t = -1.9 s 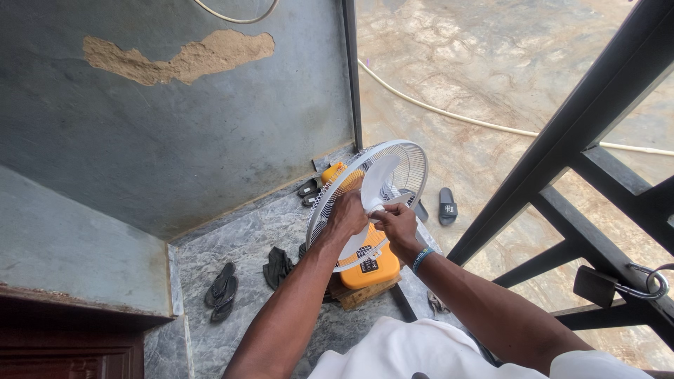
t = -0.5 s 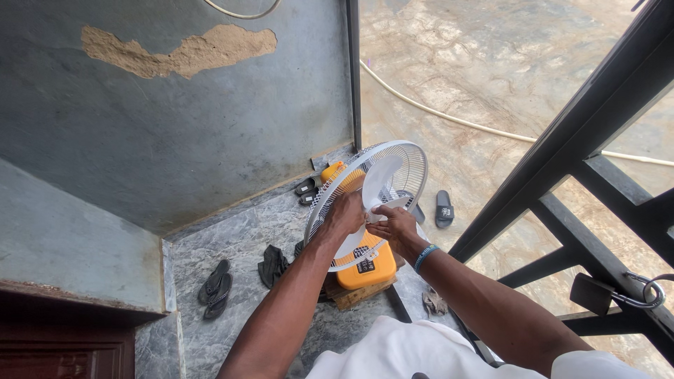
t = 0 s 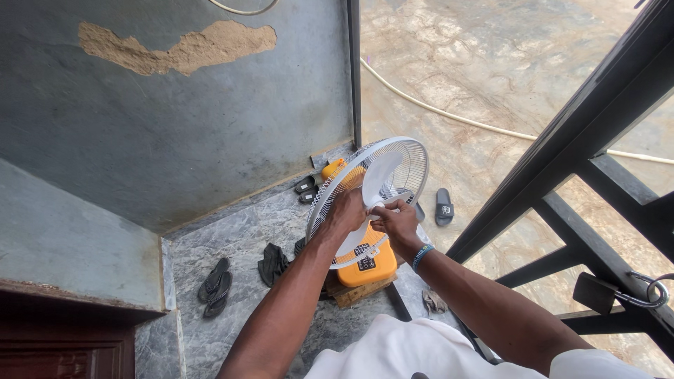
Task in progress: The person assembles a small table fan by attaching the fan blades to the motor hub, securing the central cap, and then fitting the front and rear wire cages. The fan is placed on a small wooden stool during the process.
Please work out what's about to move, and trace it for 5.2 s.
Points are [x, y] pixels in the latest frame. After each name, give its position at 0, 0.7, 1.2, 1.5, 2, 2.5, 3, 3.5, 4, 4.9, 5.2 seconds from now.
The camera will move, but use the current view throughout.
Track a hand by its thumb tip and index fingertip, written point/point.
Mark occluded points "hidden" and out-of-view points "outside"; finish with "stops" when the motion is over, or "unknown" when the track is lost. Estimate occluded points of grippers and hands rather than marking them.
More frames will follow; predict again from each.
left hand: [368, 211]/[367, 197] [366, 212]/[366, 198] [369, 213]/[365, 199] [368, 213]/[363, 200] [368, 212]/[367, 197] [365, 212]/[362, 201] [364, 211]/[363, 196] [367, 207]/[365, 198] [368, 208]/[366, 200] [369, 207]/[364, 197] [372, 203]/[364, 183]

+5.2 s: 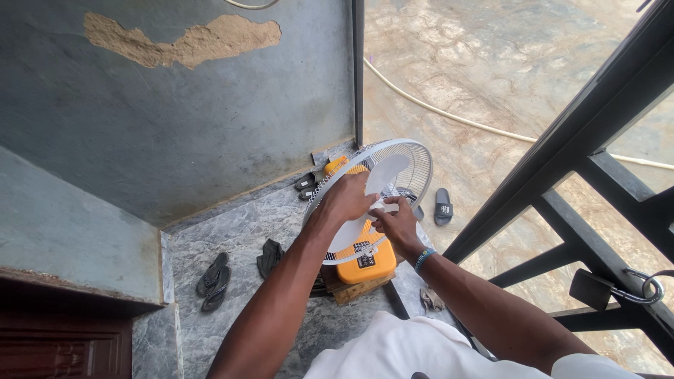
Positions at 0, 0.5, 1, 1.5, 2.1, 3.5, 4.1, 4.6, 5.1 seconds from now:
white three-blade fan propeller: [376, 202] [373, 205] [373, 204] [374, 202] [375, 207] [380, 198] [379, 219] stops
left hand: [375, 200]/[366, 180] [341, 173]/[326, 153] [331, 182]/[331, 172] [329, 182]/[328, 176] [337, 188]/[331, 179] [326, 245]/[315, 270] [343, 331]/[331, 338] outside outside
right hand: [372, 211]/[385, 203] [378, 215]/[391, 203] [397, 196]/[392, 156] [403, 240]/[415, 227] [378, 206]/[367, 168] [392, 197]/[401, 215] [363, 324]/[362, 313] outside outside

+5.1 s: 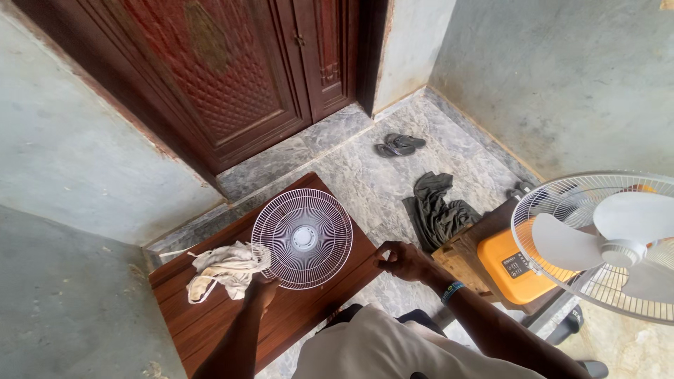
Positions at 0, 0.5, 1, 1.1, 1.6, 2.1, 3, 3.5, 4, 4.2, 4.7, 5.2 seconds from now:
white front wire cage with Sun King logo: [303, 238] [290, 244] [283, 245] [283, 242] [294, 236] [332, 222] [433, 145] [489, 172] [549, 172] [559, 178] [553, 148] [546, 159]
left hand: [281, 277]/[274, 278] [273, 282]/[267, 291] [262, 284]/[261, 290] [263, 283]/[264, 286] [284, 257]/[283, 256] [307, 221]/[315, 227] [343, 111]/[365, 128] [413, 107]/[409, 130] [466, 106]/[471, 132] [500, 84]/[494, 115] [567, 11]/[520, 47] [580, 26]/[534, 56]
right hand: [375, 262]/[377, 256] [377, 271]/[380, 265] [381, 269]/[385, 263] [380, 268]/[385, 263] [371, 258]/[375, 250] [357, 264]/[354, 225] [561, 203]/[551, 190] [609, 253]/[593, 242] outside outside outside/[669, 231] outside/[635, 239]

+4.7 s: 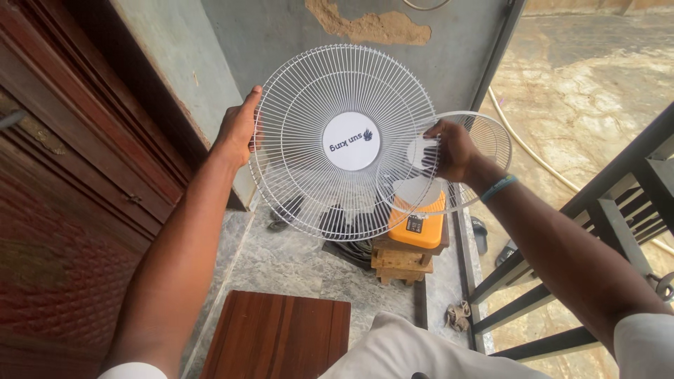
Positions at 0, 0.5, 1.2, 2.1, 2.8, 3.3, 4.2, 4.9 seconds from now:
white front wire cage with Sun King logo: [349, 142] [353, 151] [345, 128] [438, 140] [446, 131] [449, 120] [438, 159] [427, 174]
left hand: [256, 86]/[253, 117] [268, 88]/[263, 117] [264, 44]/[243, 74] [383, 20]/[349, 57] [362, 42]/[342, 76] [333, 144]/[343, 172] [325, 131]/[328, 163] [326, 158]/[342, 174]
right hand: [427, 132]/[418, 142] [433, 148]/[415, 158] [436, 144]/[427, 148] [544, 186]/[533, 177] [581, 191]/[541, 189] [497, 181]/[478, 191] [526, 67]/[523, 66] [587, 119]/[560, 168]

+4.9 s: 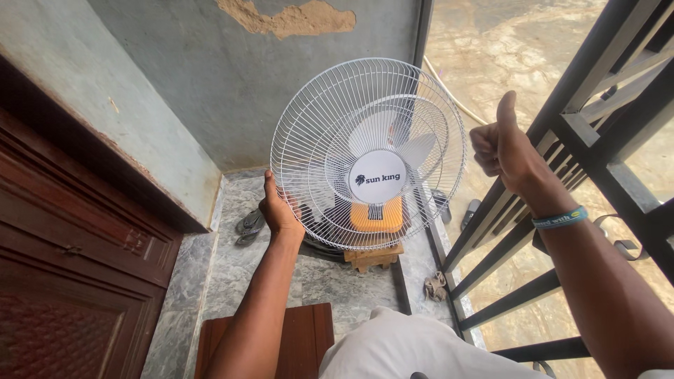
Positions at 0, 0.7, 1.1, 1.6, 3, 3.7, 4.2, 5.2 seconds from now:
white front wire cage with Sun King logo: [375, 168] [412, 166] [410, 155] [402, 157] [385, 173] stops
left hand: [266, 171]/[287, 185] [318, 174]/[339, 188] [327, 170]/[332, 178] [326, 170]/[330, 181] [339, 186]/[311, 181] [327, 148]/[317, 133] [319, 145]/[323, 142] [333, 137]/[330, 138]
right hand: [514, 93]/[498, 145] [462, 140]/[491, 136] [451, 130]/[478, 120] [438, 135]/[466, 121] [419, 165]/[452, 149] [416, 163]/[448, 148] [412, 166]/[451, 148] [410, 166]/[447, 151]

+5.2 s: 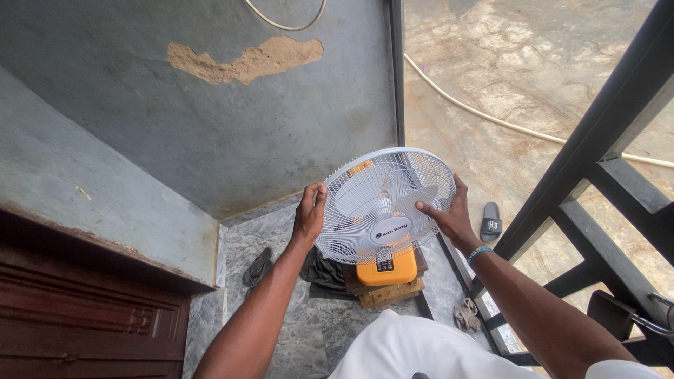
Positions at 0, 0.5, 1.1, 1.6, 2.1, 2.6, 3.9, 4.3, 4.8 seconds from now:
white front wire cage with Sun King logo: [389, 216] [385, 219] [384, 218] [381, 217] [385, 218] [389, 215] [389, 206] [393, 202] [393, 202]
left hand: [323, 189]/[321, 185] [332, 188]/[327, 184] [336, 176]/[331, 178] [358, 179]/[342, 156] [366, 213]/[357, 156] [374, 201]/[358, 148] [368, 190]/[348, 141] [370, 187]/[348, 138] [371, 184]/[351, 136]
right hand: [417, 207]/[455, 177] [412, 209]/[453, 173] [410, 211]/[449, 176] [405, 211]/[445, 176] [460, 220]/[450, 223] [406, 256]/[396, 256] [396, 253]/[393, 253] [398, 252]/[394, 250] [403, 248]/[395, 248]

